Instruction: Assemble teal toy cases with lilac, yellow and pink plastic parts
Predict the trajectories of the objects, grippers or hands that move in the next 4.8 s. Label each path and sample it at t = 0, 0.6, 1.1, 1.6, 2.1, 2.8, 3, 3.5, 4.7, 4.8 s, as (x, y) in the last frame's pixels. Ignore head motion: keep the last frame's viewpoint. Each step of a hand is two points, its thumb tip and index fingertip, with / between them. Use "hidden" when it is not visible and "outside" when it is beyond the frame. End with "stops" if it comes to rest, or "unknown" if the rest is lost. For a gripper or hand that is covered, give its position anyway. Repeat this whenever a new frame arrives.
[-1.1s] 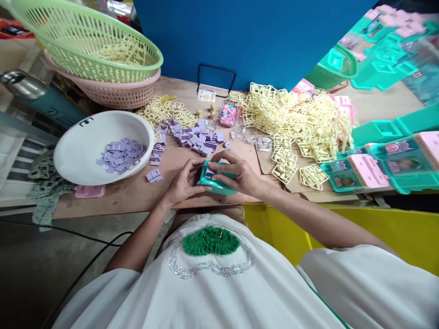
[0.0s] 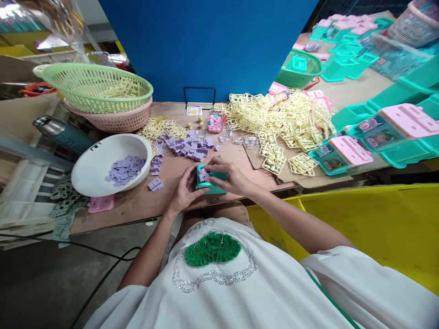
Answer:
teal toy case: (211, 180) (211, 179) (215, 181) (216, 181) (217, 185) (218, 189) stops
small lilac plastic part: (204, 175) (204, 171) (207, 173) (208, 174) (209, 183) (211, 193) stops
left hand: (208, 189)/(199, 164) (208, 189)/(199, 163) (205, 173)/(203, 165) (206, 173)/(205, 168) (207, 185)/(203, 174) (209, 198)/(206, 187) (208, 195)/(206, 185) (205, 189)/(204, 182) (209, 191)/(206, 180) (211, 192)/(207, 181)
right hand: (205, 177)/(198, 170) (204, 175)/(196, 172) (213, 174)/(212, 156) (210, 175)/(210, 161) (210, 188)/(220, 160) (213, 198)/(222, 168) (212, 196)/(221, 167) (211, 191)/(220, 166) (213, 188)/(219, 157) (212, 190)/(217, 158)

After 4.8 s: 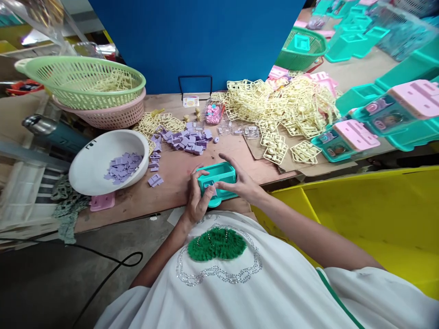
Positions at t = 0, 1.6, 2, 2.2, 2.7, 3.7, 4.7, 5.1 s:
teal toy case: (217, 183) (211, 171) (215, 171) (216, 171) (216, 171) (214, 175) (208, 185) (207, 186)
small lilac plastic part: (211, 189) (206, 167) (207, 163) (206, 163) (205, 162) (204, 169) (200, 173) (200, 173)
left hand: (212, 186)/(207, 175) (217, 184)/(201, 157) (215, 176)/(203, 156) (215, 176)/(204, 156) (214, 174)/(203, 154) (206, 173)/(211, 159) (198, 177)/(201, 168) (197, 179)/(202, 169)
right hand: (212, 183)/(216, 151) (206, 174)/(200, 164) (204, 168)/(205, 162) (206, 168)/(205, 161) (206, 167)/(203, 156) (210, 166)/(206, 164) (213, 171)/(200, 164) (211, 173)/(199, 166)

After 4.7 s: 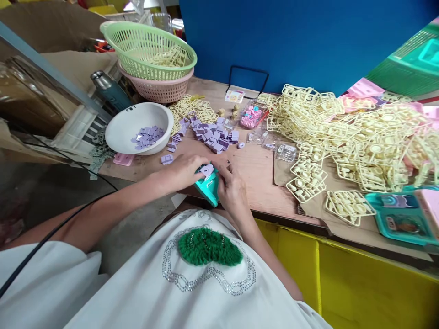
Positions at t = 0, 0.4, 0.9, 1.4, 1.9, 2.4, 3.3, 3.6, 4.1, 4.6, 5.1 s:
teal toy case: (209, 185) (208, 185) (210, 182) (216, 176) (216, 178) (215, 177) (216, 173) (214, 178) (217, 177) (216, 181) (213, 183)
small lilac plastic part: (207, 170) (206, 170) (205, 168) (212, 167) hidden hidden (249, 147) (248, 155) (260, 157) (255, 162) (242, 147)
left hand: (202, 173)/(210, 166) (201, 174)/(211, 167) (204, 186)/(216, 163) (220, 191)/(212, 158) (222, 191)/(212, 158) (223, 190)/(212, 159) (219, 185)/(213, 156) (213, 174)/(215, 165) (214, 176)/(214, 155) (208, 167)/(209, 168) (220, 153)/(222, 140)
right hand: (220, 174)/(211, 162) (217, 175)/(209, 163) (218, 170)/(206, 163) (212, 172)/(212, 163) (208, 169)/(212, 165) (209, 169)/(212, 159) (252, 147)/(248, 140) (255, 155)/(249, 150) (263, 162)/(260, 145) (257, 164)/(254, 155) (242, 154)/(238, 151)

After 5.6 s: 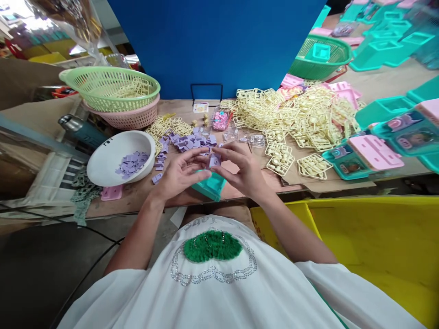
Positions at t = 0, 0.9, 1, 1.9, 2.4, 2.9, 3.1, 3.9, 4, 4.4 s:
teal toy case: (209, 184) (210, 173) (210, 173) (207, 176) (209, 175) (210, 174) (209, 174) (208, 171) (209, 172) (211, 171)
small lilac plastic part: (215, 158) (217, 166) (215, 167) (203, 163) (206, 158) (199, 169) (200, 169) (200, 167) (201, 167) hidden
left hand: (209, 177)/(208, 150) (210, 182)/(205, 164) (212, 183)/(205, 164) (200, 168)/(200, 162) (206, 183)/(195, 157) (207, 183)/(198, 160) (207, 184)/(198, 161) unknown
right hand: (213, 168)/(209, 150) (215, 167)/(218, 165) (217, 164)/(219, 166) (211, 163)/(200, 152) (207, 164)/(206, 153) (203, 172)/(195, 168) (204, 172)/(196, 168) (205, 176)/(195, 169) (206, 175)/(195, 171) (206, 176)/(199, 175)

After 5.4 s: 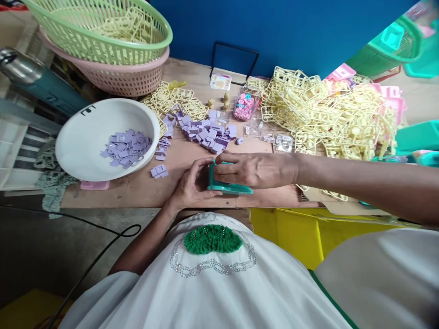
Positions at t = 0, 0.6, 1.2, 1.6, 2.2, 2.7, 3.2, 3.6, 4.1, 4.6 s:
teal toy case: (228, 179) (229, 177) (229, 179) (229, 179) (230, 179) (233, 180) (234, 195) (233, 197) (233, 198) (232, 192)
small lilac plastic part: hidden (223, 173) (224, 173) (222, 173) (224, 173) (225, 177) (224, 202) (226, 203) (226, 202) (224, 198)
left hand: (221, 195)/(212, 162) (220, 195)/(213, 160) (220, 193)/(212, 160) (220, 193)/(212, 160) (220, 192)/(213, 160) (221, 184)/(216, 161) (225, 205)/(216, 173) (226, 207)/(218, 178) (223, 205)/(217, 182) (217, 195)/(214, 172)

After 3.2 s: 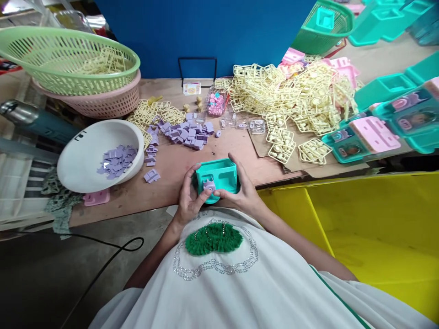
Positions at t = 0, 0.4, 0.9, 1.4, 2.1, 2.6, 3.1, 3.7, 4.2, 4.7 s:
teal toy case: (217, 179) (217, 180) (217, 181) (216, 177) (217, 180) (212, 170) (214, 165) stops
small lilac plastic part: (209, 186) (210, 187) (211, 186) (209, 182) (209, 186) (205, 166) (213, 145) (239, 139) stops
left hand: (209, 188)/(200, 164) (210, 189)/(202, 168) (208, 188)/(202, 171) (201, 181)/(198, 164) (207, 189)/(203, 173) (215, 181)/(198, 151) (212, 169)/(200, 148) (208, 161)/(203, 153) (204, 159)/(203, 163) (210, 161)/(207, 156)
right hand: (214, 192)/(226, 152) (211, 190)/(226, 159) (211, 187)/(227, 165) (212, 177)/(222, 154) (210, 187)/(225, 161) (206, 175)/(202, 156) (203, 152)/(209, 149) (232, 145)/(232, 135) (211, 179)/(205, 150) (211, 178)/(205, 150)

